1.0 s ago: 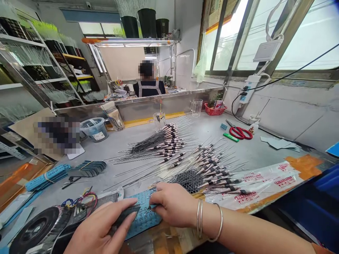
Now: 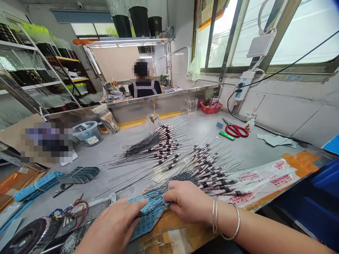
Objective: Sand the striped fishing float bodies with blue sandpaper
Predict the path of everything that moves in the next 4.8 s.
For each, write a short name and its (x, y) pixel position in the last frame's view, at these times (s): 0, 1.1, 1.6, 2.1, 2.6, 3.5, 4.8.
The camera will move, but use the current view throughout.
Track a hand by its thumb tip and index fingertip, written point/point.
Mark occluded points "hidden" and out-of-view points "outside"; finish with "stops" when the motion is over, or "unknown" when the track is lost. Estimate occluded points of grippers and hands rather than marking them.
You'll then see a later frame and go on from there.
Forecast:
folded blue sandpaper piece: (166, 203) (177, 198) (188, 195) (192, 194) (197, 194) (205, 190) (213, 189)
folded blue-gray sandpaper piece: (140, 214) (155, 209) (162, 206) (171, 201) (179, 198) (187, 195) (197, 192)
left hand: (135, 217)/(147, 207) (153, 208)/(159, 212) (160, 204)/(166, 208) (170, 201)/(175, 203) (179, 198)/(184, 200) (188, 195)/(193, 197) (199, 194)/(205, 190)
right hand: (168, 206)/(171, 208) (179, 201)/(177, 202) (191, 197)/(190, 199) (195, 195)/(194, 198) (199, 195)/(193, 195) (209, 195)/(202, 193) (218, 191)/(210, 190)

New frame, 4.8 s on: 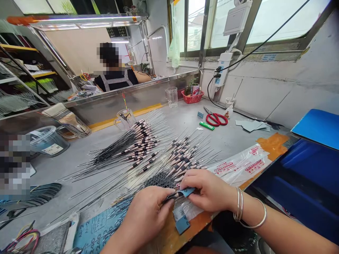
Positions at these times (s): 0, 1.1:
folded blue sandpaper piece: (186, 192) (194, 188)
folded blue-gray sandpaper piece: (169, 198) (179, 193)
left hand: (171, 200)/(178, 194) (179, 197)/(187, 196)
right hand: (191, 194)/(183, 194) (198, 189)/(195, 194)

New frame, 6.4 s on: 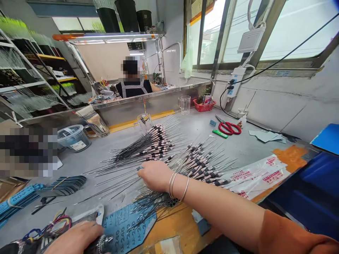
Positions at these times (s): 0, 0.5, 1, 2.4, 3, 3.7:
folded blue sandpaper piece: (140, 168) (136, 169) hidden (171, 193) (172, 194) (168, 197)
right hand: (143, 178)/(143, 180) (137, 173)/(139, 174) (139, 194)/(140, 192) (173, 201)/(183, 205) (173, 202)/(183, 206) (169, 206)/(178, 211)

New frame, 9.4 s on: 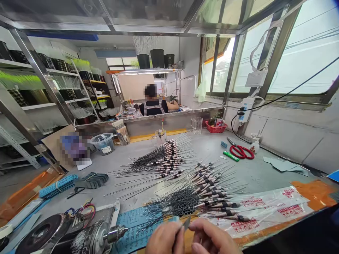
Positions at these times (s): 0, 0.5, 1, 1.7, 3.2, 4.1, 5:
folded blue sandpaper piece: hidden (204, 218) (209, 231) (220, 223) (220, 194) stops
folded blue-gray sandpaper piece: hidden hidden (177, 192) (201, 192) (207, 192) stops
striped fishing float: (240, 218) (240, 218) (240, 218) (237, 216) (209, 208) stops

